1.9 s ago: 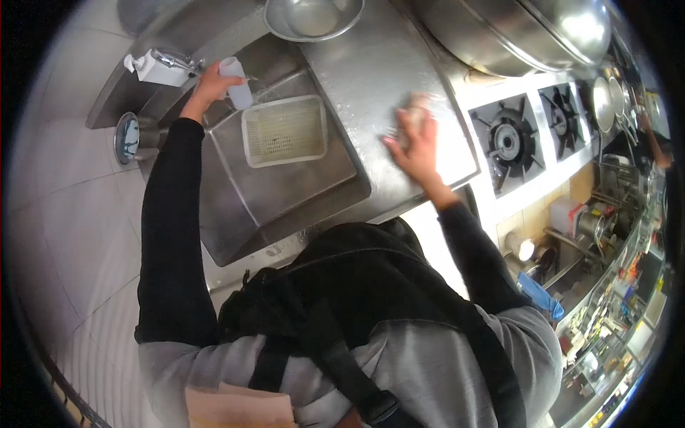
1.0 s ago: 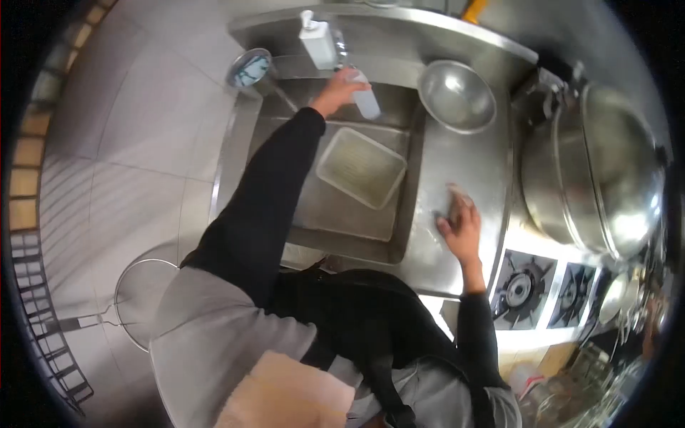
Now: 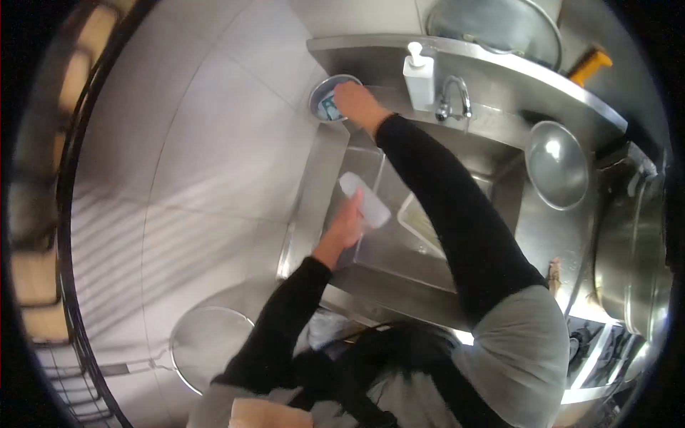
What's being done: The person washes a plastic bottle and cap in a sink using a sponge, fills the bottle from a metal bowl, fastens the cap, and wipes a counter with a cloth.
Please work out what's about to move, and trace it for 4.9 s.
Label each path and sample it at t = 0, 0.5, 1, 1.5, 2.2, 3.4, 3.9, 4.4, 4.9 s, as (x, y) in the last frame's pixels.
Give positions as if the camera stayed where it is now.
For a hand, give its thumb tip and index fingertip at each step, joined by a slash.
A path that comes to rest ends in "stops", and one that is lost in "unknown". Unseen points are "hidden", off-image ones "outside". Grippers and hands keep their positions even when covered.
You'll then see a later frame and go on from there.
translucent plastic squeeze bottle: (365, 200) (386, 196) (440, 154) (438, 200) (447, 200) (447, 185) (434, 167) (428, 180) (439, 196)
green and white sponge cloth: (332, 105) (368, 99) (448, 158) (453, 183) (459, 191) (467, 164) (444, 165) (440, 195) (447, 165)
left hand: (363, 194)/(377, 196) (388, 188)/(394, 194) (438, 146)/(458, 154) (429, 181)/(442, 188) (440, 174)/(462, 184) (439, 168)/(448, 174) (433, 159)/(451, 164) (429, 171)/(439, 175) (444, 212)/(437, 185)
right hand: (332, 99)/(335, 96) (371, 103)/(365, 97) (447, 171)/(452, 156) (447, 185)/(453, 181) (462, 203)/(466, 197) (457, 176)/(462, 174) (453, 186)/(454, 168) (441, 218)/(447, 201) (439, 183)/(450, 163)

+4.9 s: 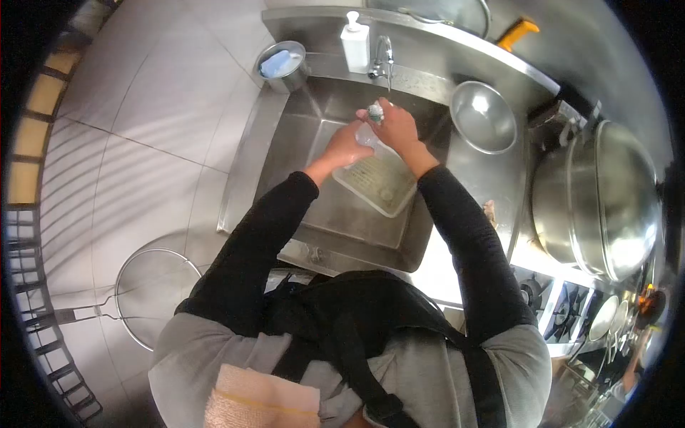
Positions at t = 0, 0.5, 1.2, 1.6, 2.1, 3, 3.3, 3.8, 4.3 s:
translucent plastic squeeze bottle: (366, 135) (357, 135) (337, 157) (342, 154) (339, 156) (350, 152) (337, 163) (361, 155) (349, 160)
green and white sponge cloth: (376, 112) (371, 125) (373, 146) (376, 138) (371, 155) (373, 152) (369, 155) (375, 153) (394, 128)
left hand: (371, 148)/(365, 127) (358, 155)/(357, 129) (341, 172)/(354, 162) (348, 160)/(353, 140) (345, 181)/(359, 163) (348, 177)/(356, 158) (349, 182)/(357, 168) (358, 168)/(363, 141) (367, 160)/(361, 135)
right hand: (364, 119)/(376, 105) (370, 121)/(380, 125) (368, 150)/(369, 143) (371, 134)/(368, 138) (364, 161)/(369, 153) (365, 159)/(366, 155) (365, 163)/(368, 158) (374, 154)/(373, 152) (389, 125)/(388, 132)

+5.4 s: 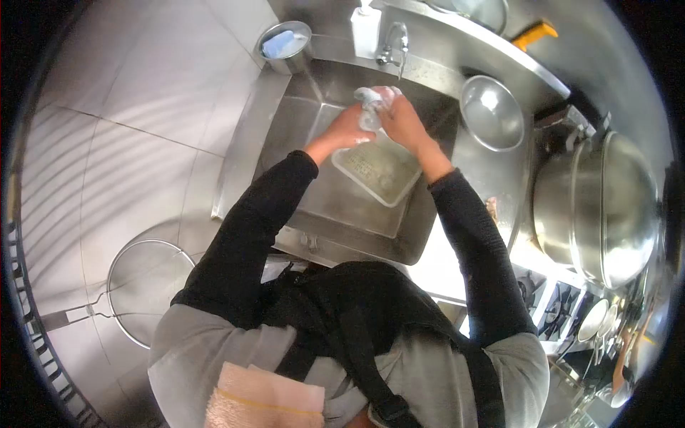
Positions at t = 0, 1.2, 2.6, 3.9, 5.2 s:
translucent plastic squeeze bottle: (368, 116) (398, 89) (399, 93) (379, 96) (406, 89)
green and white sponge cloth: (374, 101) (394, 189) (394, 196) (401, 98) (403, 190)
left hand: (377, 137)/(374, 110) (389, 59)/(406, 75) (404, 99)/(398, 76) (377, 92)/(373, 84) (408, 100)/(409, 77)
right hand: (379, 104)/(377, 89) (393, 192)/(395, 184) (394, 199)/(396, 188) (402, 94)/(399, 92) (417, 178)/(399, 181)

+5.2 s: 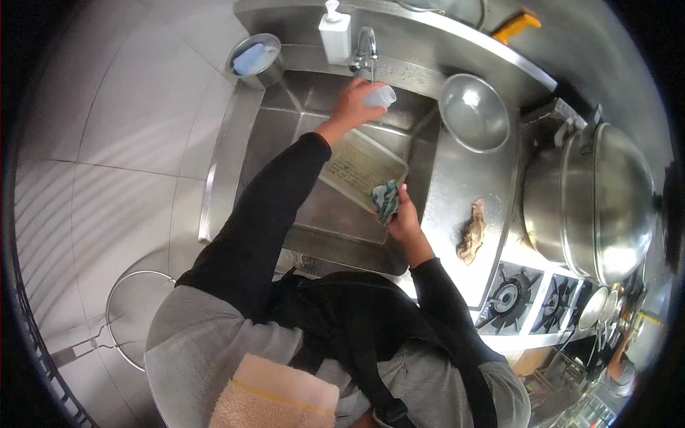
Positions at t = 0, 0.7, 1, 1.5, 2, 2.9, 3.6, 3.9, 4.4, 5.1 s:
translucent plastic squeeze bottle: (378, 98) (330, 147) (326, 163) (352, 134) (360, 165) stops
clear plastic nozzle cap: (369, 189) (369, 189) (365, 170) (358, 136) hidden hidden hidden (360, 92) hidden hidden
green and white sponge cloth: (385, 200) (348, 102) (354, 115) (363, 139) (391, 84) (372, 93) (378, 84) (390, 85) (360, 91) (372, 90)
left hand: (383, 109)/(382, 84) (337, 140)/(326, 127) (329, 167)/(320, 151) (352, 127)/(350, 132) (378, 80)/(391, 87) (355, 68)/(371, 86) (368, 61)/(379, 76) (348, 71)/(360, 84) (348, 82)/(361, 94) (346, 70)/(359, 78)
right hand: (399, 187)/(381, 191) (347, 89)/(341, 89) (368, 176)/(371, 165) (355, 145)/(361, 125) (390, 84)/(395, 79) (375, 82)/(377, 80) (391, 84)/(391, 78) (390, 76)/(387, 82) (366, 101)/(363, 87) (380, 74)/(368, 83)

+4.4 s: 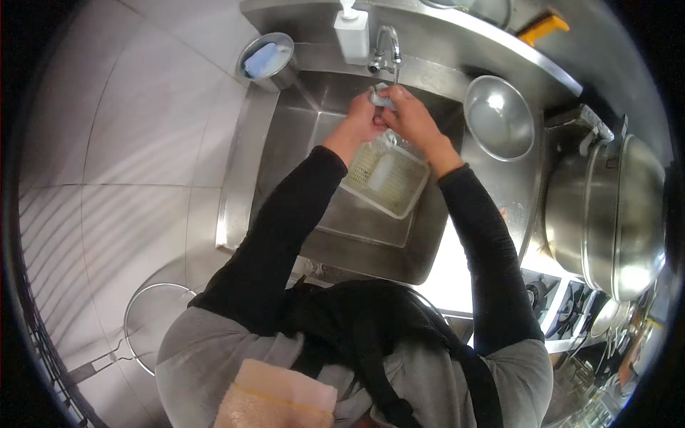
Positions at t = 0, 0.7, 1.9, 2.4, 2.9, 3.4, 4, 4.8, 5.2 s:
clear plastic nozzle cap: hidden hidden (391, 86) (389, 92) (388, 90) (396, 99) (390, 99) (388, 102) (384, 96)
green and white sponge cloth: (382, 97) (394, 94) (407, 90) (409, 90) (415, 87) (411, 99) (398, 95) (401, 101) (412, 88)
left hand: (368, 85)/(382, 98) (366, 74)/(380, 81) (379, 73)/(392, 73) (390, 88)/(395, 78) (386, 99)/(389, 74) (395, 104)/(397, 85) (389, 112)/(392, 93) (388, 111)/(390, 92) (397, 74)/(401, 74)
right hand: (388, 108)/(385, 93) (402, 77)/(390, 87) (406, 80)/(403, 75) (403, 84)/(408, 78) (418, 76)/(406, 74) (407, 89)/(407, 90) (395, 88)/(401, 82) (397, 83)/(399, 84) (414, 85)/(419, 77)

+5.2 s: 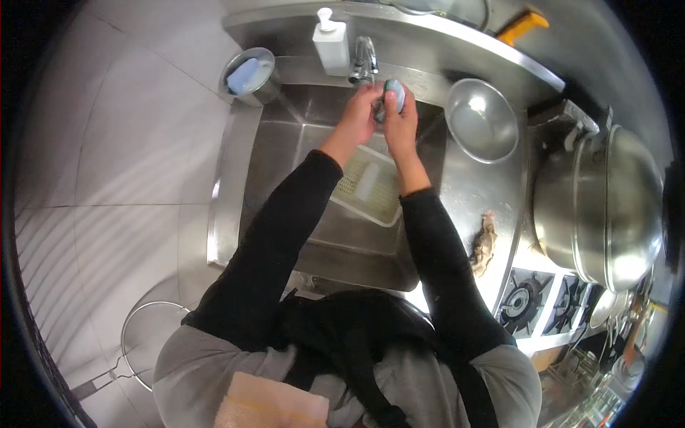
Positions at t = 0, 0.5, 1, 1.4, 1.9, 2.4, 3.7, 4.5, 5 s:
clear plastic nozzle cap: (363, 107) (358, 100) (353, 93) (354, 105) (387, 109) (360, 107) hidden (305, 148) (387, 110)
green and white sponge cloth: (392, 97) (408, 95) (368, 88) (368, 86) (396, 118) (384, 97) (386, 165) (356, 83) (365, 223)
left hand: (376, 84)/(381, 84) (389, 72)/(398, 79) (344, 80)/(362, 85) (335, 90)/(356, 97) (379, 79)/(390, 95) (337, 84)/(362, 98) (397, 109)/(393, 97) (321, 145)/(315, 145) (379, 92)/(390, 106)
right hand: (393, 94)/(398, 85) (406, 90)/(408, 90) (359, 77)/(366, 81) (368, 67)/(376, 69) (394, 118)/(405, 106) (379, 89)/(381, 87) (390, 149)/(383, 148) (344, 99)/(354, 92) (364, 214)/(360, 210)

